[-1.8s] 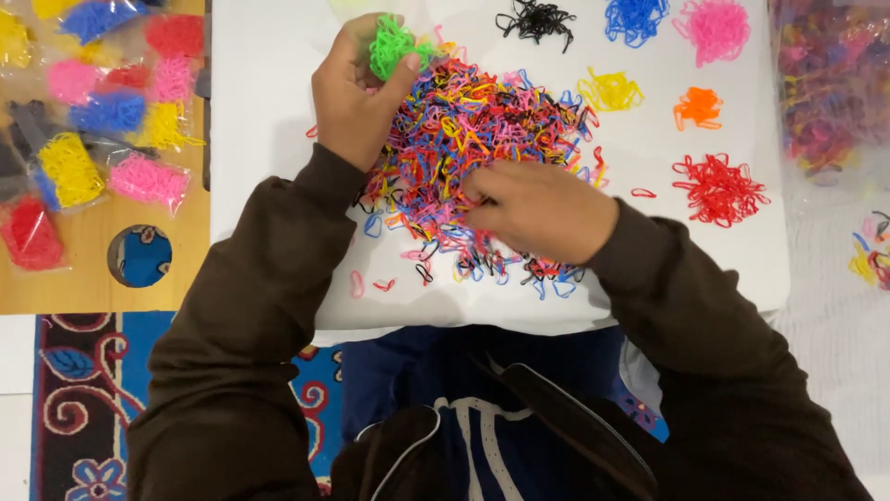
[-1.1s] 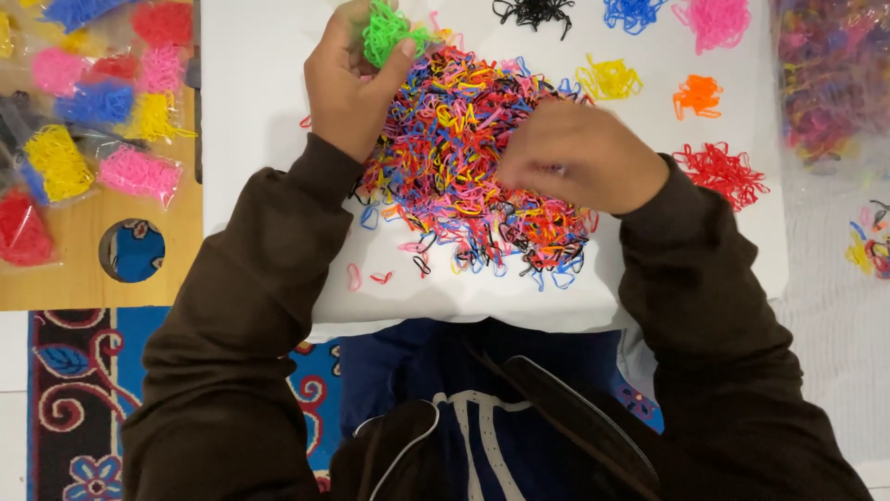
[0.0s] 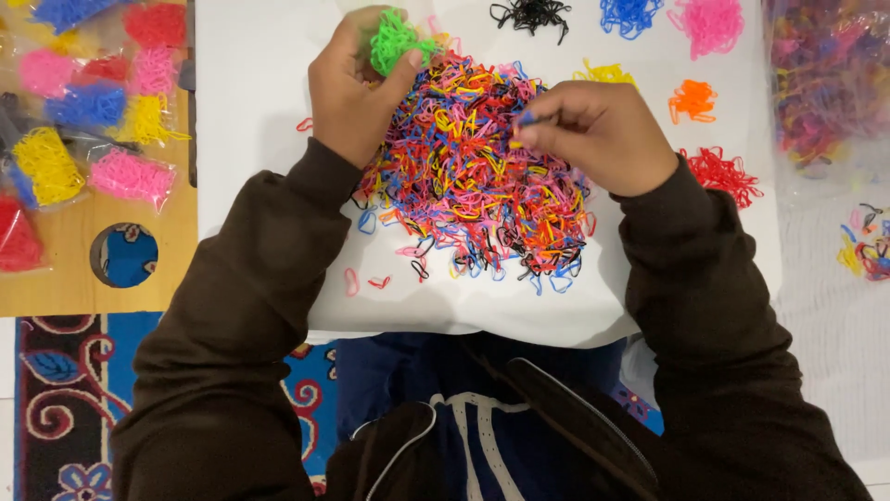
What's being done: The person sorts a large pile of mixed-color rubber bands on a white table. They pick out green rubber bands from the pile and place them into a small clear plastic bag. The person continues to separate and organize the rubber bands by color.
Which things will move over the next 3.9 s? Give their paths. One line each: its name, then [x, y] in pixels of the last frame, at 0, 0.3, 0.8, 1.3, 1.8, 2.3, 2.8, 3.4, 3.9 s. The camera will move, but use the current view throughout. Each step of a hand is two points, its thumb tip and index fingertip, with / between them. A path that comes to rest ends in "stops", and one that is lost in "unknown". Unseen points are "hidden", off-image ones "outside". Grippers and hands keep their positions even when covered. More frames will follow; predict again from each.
small clear bag of green rubber bands: [399, 43] [403, 44] [410, 49] [412, 50] [418, 52] [418, 53] [421, 54] [460, 87] [466, 90]
green rubber band: hidden hidden [508, 108] [492, 146] [489, 149] [488, 144] [487, 139] [546, 70] [493, 97]
blue rubber band: [526, 120] [526, 93] [530, 87] hidden hidden hidden hidden hidden hidden
left hand: [415, 52]/[398, 21] [419, 55]/[405, 28] [426, 64]/[411, 36] [427, 66]/[414, 37] [431, 70]/[421, 41] [433, 72]/[421, 43] [437, 74]/[424, 48] [441, 103]/[453, 62] [448, 103]/[463, 65]
right hand: [519, 139]/[520, 131] [521, 113]/[515, 98] [515, 108]/[517, 95] [486, 163]/[500, 137] [499, 138]/[503, 143] [490, 145]/[492, 138] [503, 129]/[496, 125] [568, 71]/[563, 70] [550, 78]/[546, 65]

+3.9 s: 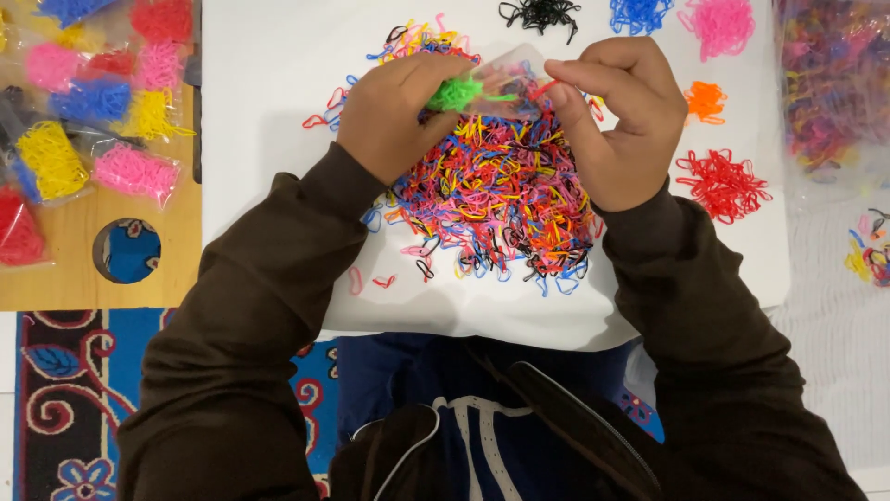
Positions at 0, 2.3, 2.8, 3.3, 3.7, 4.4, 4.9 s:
small clear bag of green rubber bands: [473, 90] hidden hidden hidden hidden outside outside
right hand: [558, 79]/[555, 66] [476, 230]/[472, 205] [476, 225]/[471, 202] [480, 214]/[477, 194] [556, 84]/[540, 84] [520, 157]/[511, 146] [543, 160]/[542, 132]

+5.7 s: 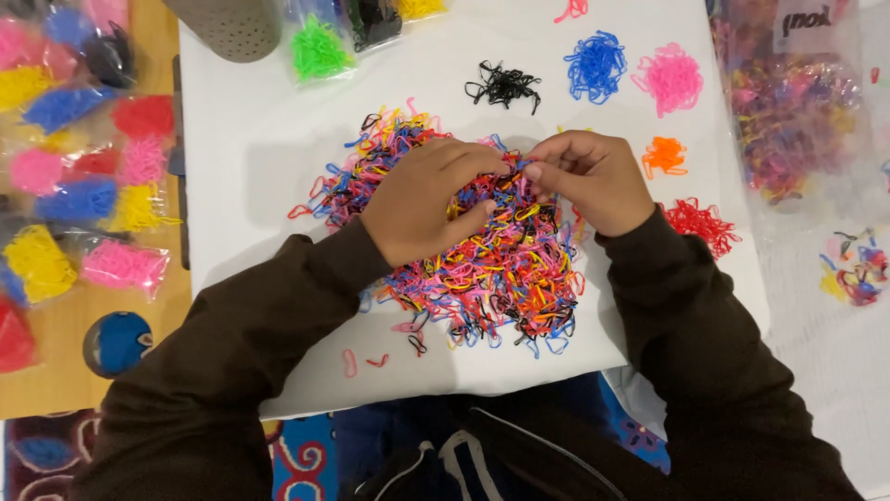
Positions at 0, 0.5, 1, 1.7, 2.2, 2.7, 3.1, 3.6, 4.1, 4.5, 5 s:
blue rubber band: hidden hidden hidden hidden hidden hidden [565, 112] [596, 92] hidden hidden hidden
orange rubber band: hidden hidden hidden hidden hidden hidden [554, 127] [554, 127] [554, 127] [587, 133] [629, 140]
left hand: [489, 202]/[508, 170] [499, 208]/[520, 174] [494, 204]/[514, 168] [499, 213]/[513, 164] [480, 199]/[490, 136] [475, 201]/[492, 133] [476, 199]/[491, 140] [477, 200]/[494, 142] stops
right hand: [528, 172]/[530, 158] [519, 178]/[521, 160] [516, 174]/[518, 152] [623, 44]/[622, 51] [547, 148]/[538, 140] [544, 163]/[536, 156] [576, 112]/[575, 116] [603, 89]/[601, 92] [561, 113]/[570, 103] [572, 101]/[571, 107] [588, 43]/[585, 41]

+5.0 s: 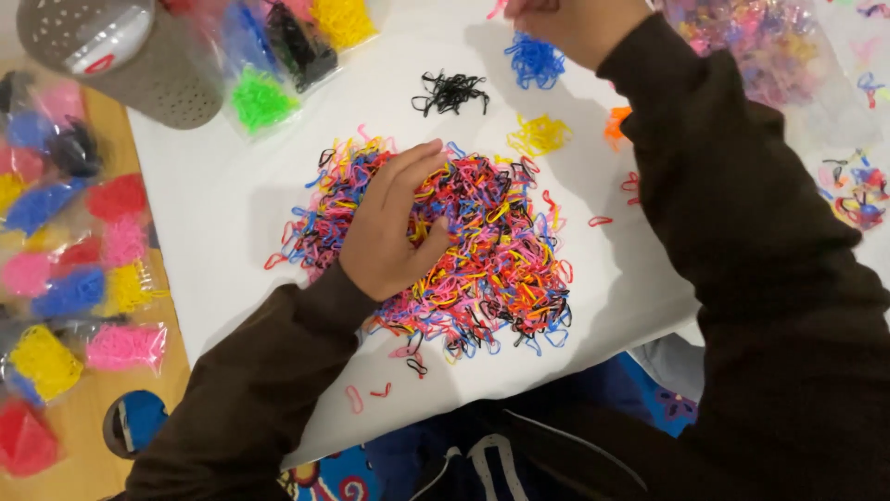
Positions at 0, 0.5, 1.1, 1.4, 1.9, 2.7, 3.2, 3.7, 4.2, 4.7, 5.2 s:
orange rubber band: [586, 116] [631, 113] hidden hidden hidden hidden hidden hidden hidden hidden hidden
orange rubber band: hidden hidden [513, 152] [513, 152] [510, 168] [633, 119] hidden hidden hidden hidden hidden
red rubber band: [599, 220] [599, 220] [599, 220] [599, 220] [599, 220] [599, 220] [599, 220] [599, 220] [595, 203] [591, 185] hidden
right hand: [522, 30]/[518, 29] [644, 113]/[632, 110] [528, 151]/[517, 143] [545, 127]/[538, 124] [516, 170]/[519, 177] [641, 112]/[644, 115] [666, 125]/[654, 111] [597, 222]/[594, 203] [578, 206]/[574, 188] [596, 186]/[597, 181] [605, 204]/[592, 186]

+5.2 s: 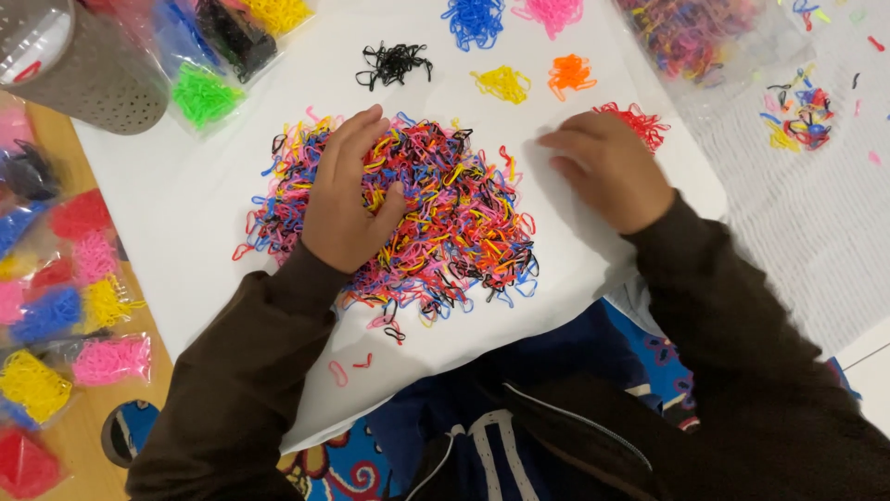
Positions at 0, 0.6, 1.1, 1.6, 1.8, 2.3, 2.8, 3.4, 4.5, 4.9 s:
red rubber band: [505, 153] [505, 153] [505, 153] [505, 153] [505, 153] [505, 153] [550, 112] hidden hidden hidden
right hand: [561, 155]/[544, 138] [606, 145]/[605, 130] [628, 118]/[625, 119] [521, 11]/[542, 15] [500, 22]/[503, 29] [510, 147]/[514, 134] [552, 113]/[558, 115] [511, 145]/[506, 139] [591, 126]/[586, 113] [484, 160]/[473, 149]

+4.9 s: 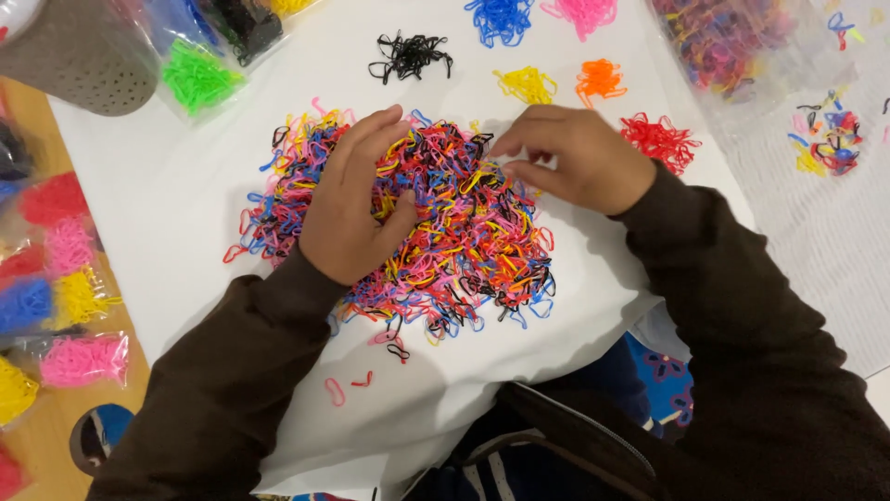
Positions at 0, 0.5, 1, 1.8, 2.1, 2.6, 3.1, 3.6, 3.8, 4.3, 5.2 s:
left hand: [404, 188]/[410, 129] [402, 186]/[409, 125] [404, 185]/[411, 125] [404, 184]/[410, 127] [405, 185]/[413, 127] [407, 181]/[416, 122] [408, 185]/[416, 125] [396, 190]/[403, 121] [397, 193]/[397, 118] [346, 149]/[351, 107] [385, 236]/[392, 228]
right hand: [507, 171]/[495, 159] [527, 207]/[522, 197] [589, 141]/[586, 138] [562, 247]/[557, 228] [552, 236]/[552, 236] [663, 138]/[659, 137] [535, 182]/[523, 176] [439, 188]/[415, 148] [448, 180]/[430, 167] [470, 127]/[445, 126] [435, 235]/[418, 220]

